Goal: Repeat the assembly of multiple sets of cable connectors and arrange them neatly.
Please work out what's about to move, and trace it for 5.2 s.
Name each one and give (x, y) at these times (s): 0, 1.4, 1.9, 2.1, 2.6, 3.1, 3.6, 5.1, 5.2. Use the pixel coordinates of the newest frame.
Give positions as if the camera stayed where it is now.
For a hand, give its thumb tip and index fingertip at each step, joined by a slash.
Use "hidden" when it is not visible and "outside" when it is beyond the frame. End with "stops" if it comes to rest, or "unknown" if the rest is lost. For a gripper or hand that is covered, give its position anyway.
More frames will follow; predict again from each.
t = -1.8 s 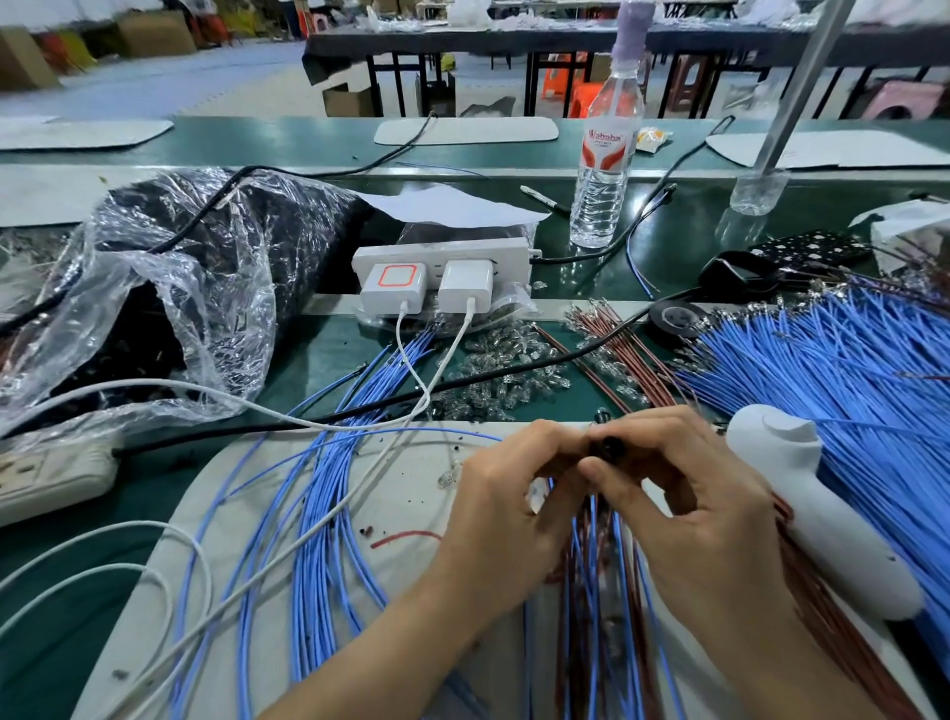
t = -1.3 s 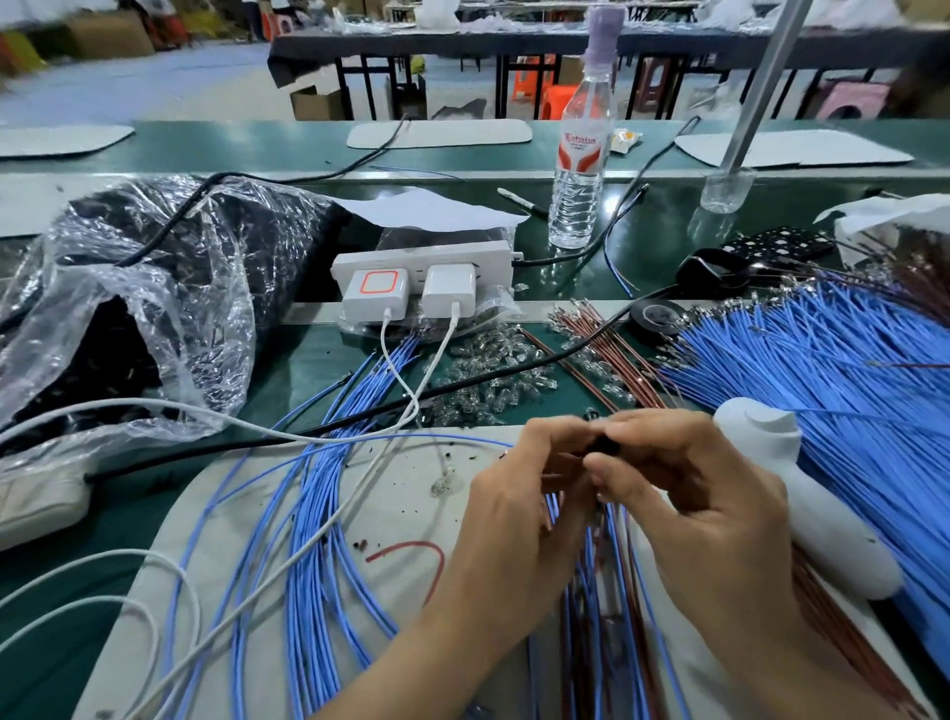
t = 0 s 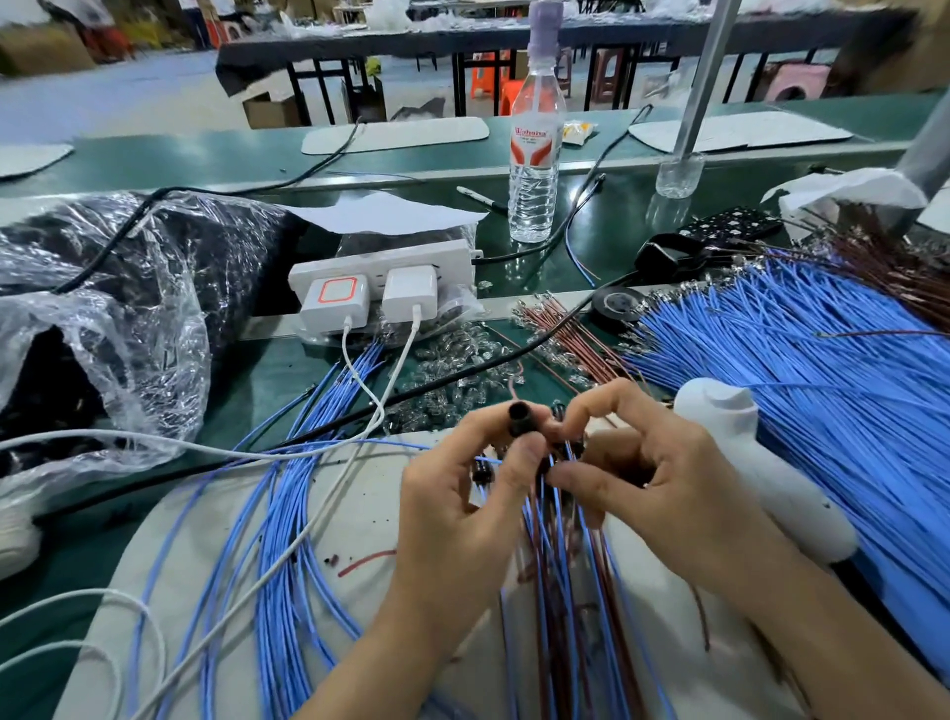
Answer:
black connector socket: (521, 419) (517, 408) (508, 411) (507, 415) (510, 405) (538, 450) (529, 460) (530, 432) (529, 432)
reddish-brown wire: (698, 606) (646, 276) (662, 303) (699, 336) (724, 357) (698, 375) (687, 373) (727, 420) (731, 421)
blue wire: (349, 442) (314, 450) (290, 456) (295, 458) (281, 469) (309, 470) stops
left hand: (532, 433)/(547, 410) (517, 439)/(561, 428) (545, 432)/(538, 460) (538, 424)/(536, 462) (514, 426)/(526, 367) (574, 460)/(573, 437) (565, 458)/(564, 462) (529, 437)/(555, 411) (531, 438)/(555, 412)
right hand: (546, 468)/(565, 445) (628, 391)/(591, 397) (605, 409)/(569, 410) (604, 406)/(571, 405) (679, 363)/(637, 385) (636, 388)/(607, 418) (630, 392)/(599, 419) (609, 405)/(613, 414) (609, 407)/(614, 417)

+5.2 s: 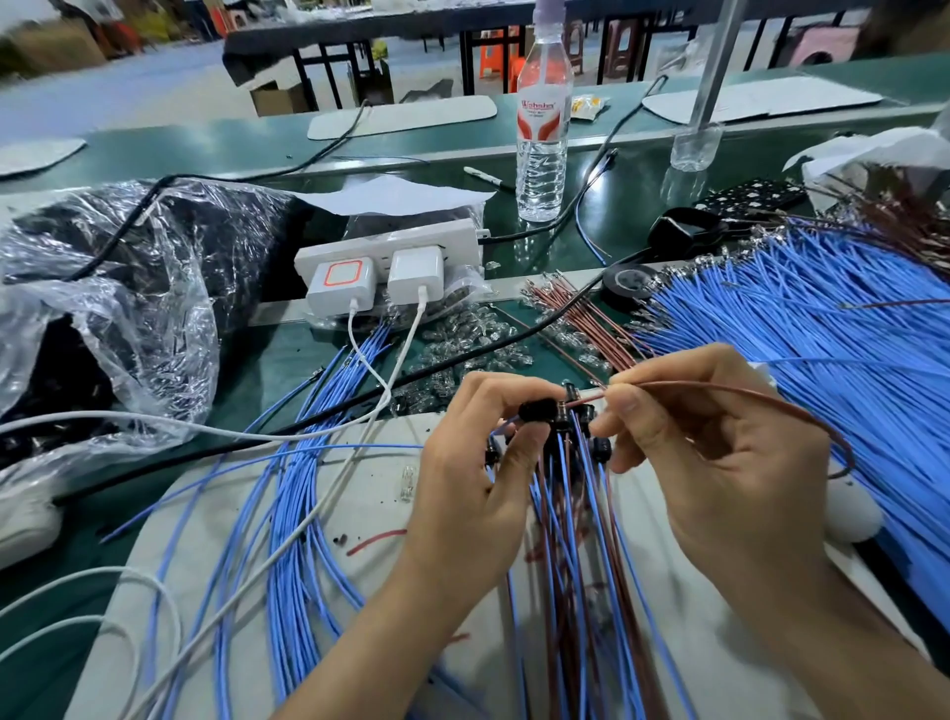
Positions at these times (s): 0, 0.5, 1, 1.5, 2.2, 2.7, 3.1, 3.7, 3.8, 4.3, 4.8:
black connector socket: (537, 411) (549, 418) (553, 415) (554, 417) (552, 415) (551, 414) (536, 397) (466, 376) (514, 393) (423, 370) (533, 405)
reddish-brown wire: (750, 393) (735, 403) (735, 401) (721, 412) (720, 447) (702, 426) (560, 274) (526, 493) (539, 451) (515, 538) (547, 488)
blue wire: (312, 450) (319, 451) (319, 462) (320, 453) (321, 453) (306, 472) (291, 470) (284, 469) (287, 485) (257, 503) (294, 531)
left hand: (539, 417)/(564, 390) (548, 423)/(573, 395) (548, 418)/(563, 372) (551, 424)/(575, 387) (554, 424)/(563, 394) (561, 425)/(565, 402) (541, 412)/(540, 395) (470, 384)/(492, 350) (511, 403)/(540, 367) (431, 371)/(444, 337) (546, 408)/(549, 372)
right hand: (619, 382)/(625, 392) (603, 392)/(603, 394) (607, 385)/(606, 392) (591, 398)/(597, 410) (603, 382)/(574, 379) (556, 422)/(540, 395) (530, 453)/(548, 463) (561, 676)/(572, 702) (515, 535)/(521, 567) (542, 680)/(565, 713) (533, 498)/(545, 527)

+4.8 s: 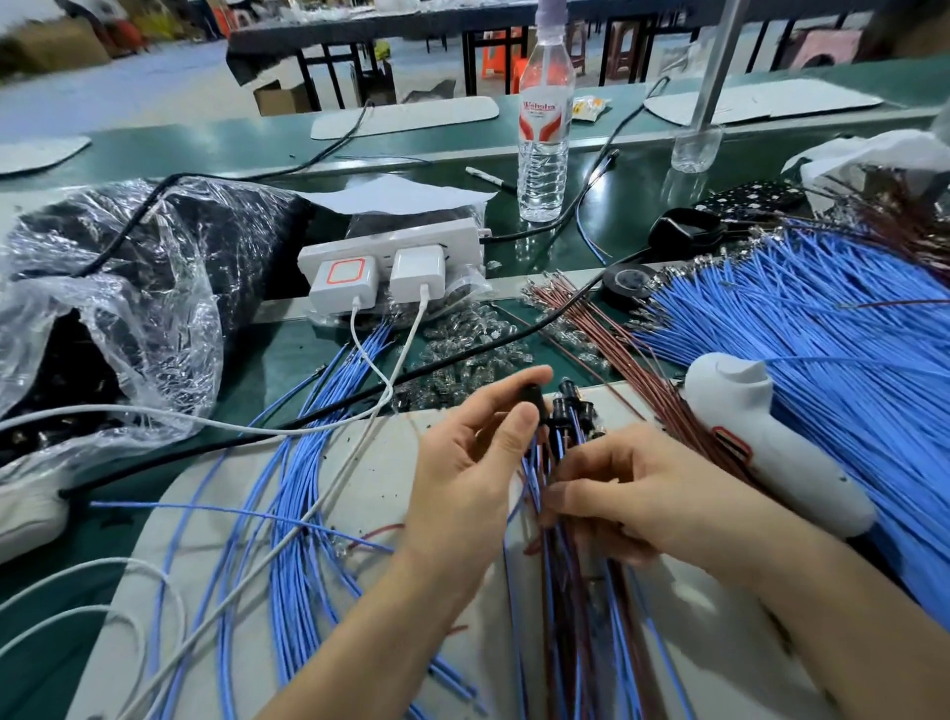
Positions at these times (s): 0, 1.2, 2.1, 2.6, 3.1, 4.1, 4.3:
black connector socket: (531, 401) (563, 426) (575, 438) (582, 449) stops
reddish-brown wire: (545, 482) (552, 583) hidden hidden hidden hidden hidden
blue wire: (297, 523) (344, 526) (350, 519) (352, 517) (355, 511) (365, 506) (368, 507)
left hand: (544, 404)/(548, 368) (575, 433)/(573, 401) (588, 443)/(580, 412) (588, 453)/(583, 426) (593, 449)/(588, 415) (592, 458)/(591, 418) (595, 460)/(592, 423)
right hand: (531, 492)/(543, 521) (552, 441)/(550, 433) (553, 452)/(567, 445) (552, 455)/(575, 455) (554, 449)/(582, 448) stops

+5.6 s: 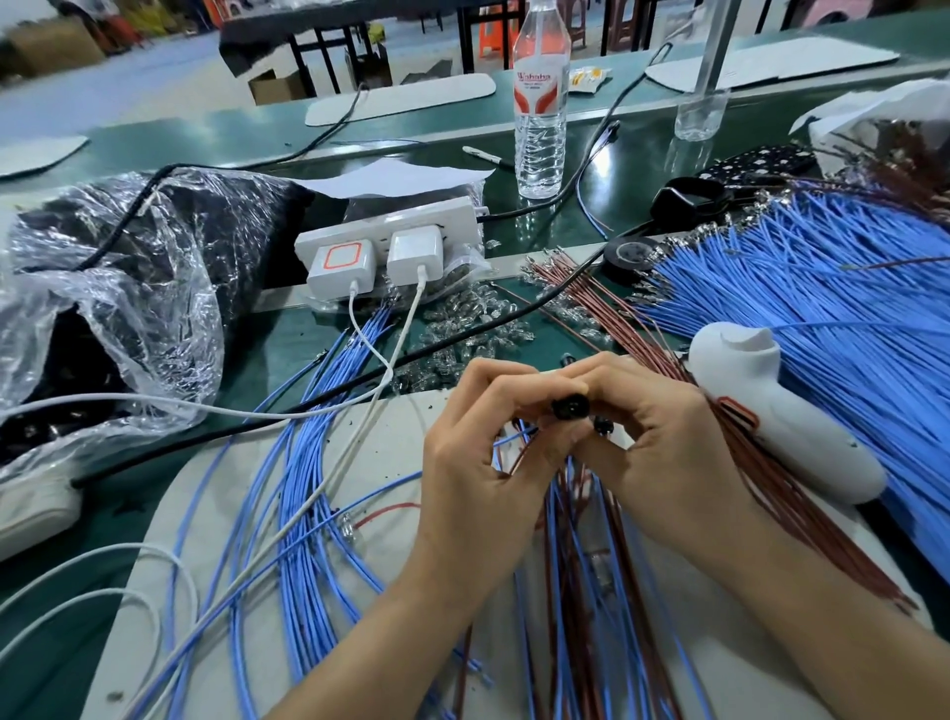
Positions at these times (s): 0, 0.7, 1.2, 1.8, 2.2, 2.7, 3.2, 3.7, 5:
black connector socket: (570, 407) (567, 403) (568, 407) (559, 417) (505, 397) (510, 367) (575, 409) (563, 398) (560, 399)
reddish-brown wire: hidden hidden hidden (472, 641) (570, 533) (548, 393) (527, 623) (522, 603) (522, 619)
blue wire: (349, 506) (349, 511) (352, 507) (351, 500) (329, 525) (308, 541) (340, 495) (336, 501) (339, 512)
left hand: (581, 413)/(580, 377) (573, 411)/(572, 378) (581, 415)/(574, 384) (550, 419)/(575, 405) (504, 393)/(515, 384) (522, 380)/(520, 326) (590, 416)/(588, 353) (582, 409)/(577, 379) (573, 407)/(566, 382)
right hand: (547, 420)/(538, 405) (551, 414)/(549, 412) (549, 424)/(546, 405) (555, 421)/(541, 404) (546, 399)/(539, 400) (536, 401)/(533, 425) (552, 414)/(540, 398) (539, 416)/(563, 411) (541, 413)/(551, 413)

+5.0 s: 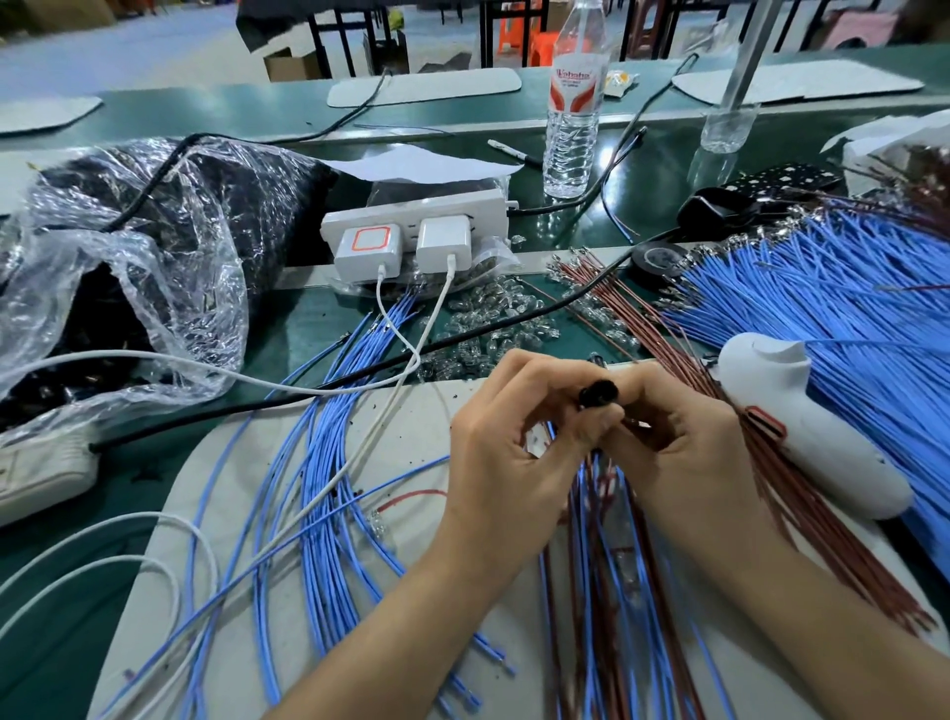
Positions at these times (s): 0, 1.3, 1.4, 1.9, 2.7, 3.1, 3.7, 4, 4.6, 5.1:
blue wire: (371, 491) (378, 493) (373, 494) (369, 514) (374, 496) (373, 483) (383, 412) (391, 414) (363, 452) (360, 476)
left hand: (611, 404)/(606, 378) (607, 404)/(609, 372) (604, 401)/(603, 372) (605, 400)/(605, 375) (609, 404)/(606, 373) (605, 393)/(603, 364) (567, 374)/(583, 350) (599, 392)/(603, 365) (599, 387)/(609, 358) (608, 395)/(612, 348)
right hand: (576, 408)/(583, 409) (587, 402)/(576, 404) (578, 406)/(574, 405) (586, 400)/(570, 395) (591, 397)/(583, 391) (580, 403)/(584, 396) (564, 418)/(580, 409) (565, 412)/(571, 402) (580, 414)/(559, 406) (579, 412)/(565, 389)

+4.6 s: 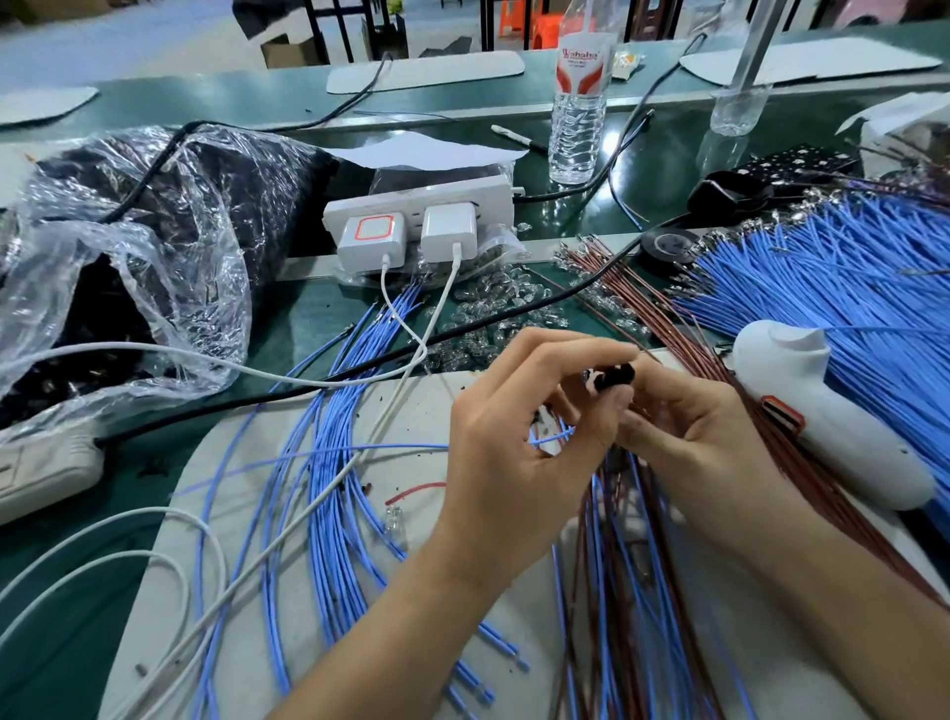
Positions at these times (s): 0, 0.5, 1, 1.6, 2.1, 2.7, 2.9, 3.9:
black connector socket: (610, 379) (622, 378) (627, 386) (613, 375) (524, 326) (529, 335) (530, 335) (557, 346)
reddish-brown wire: hidden hidden hidden hidden (533, 535) (510, 588) (512, 593) (533, 601)
blue wire: (371, 447) (369, 471) (380, 469) (378, 466) (339, 423) (327, 412) (329, 412) (334, 408)
left hand: (614, 378)/(625, 348) (624, 387)/(628, 338) (632, 392)/(642, 353) (634, 407)/(635, 362) (541, 338)/(545, 306) (531, 343)/(533, 301) (533, 344)/(531, 302) (558, 352)/(554, 323)
right hand: (593, 406)/(572, 398) (592, 404)/(577, 380) (602, 393)/(592, 393) (596, 398)/(587, 405) (617, 386)/(586, 350) (508, 335)/(500, 340) (502, 334)/(488, 334) (494, 344)/(489, 344)

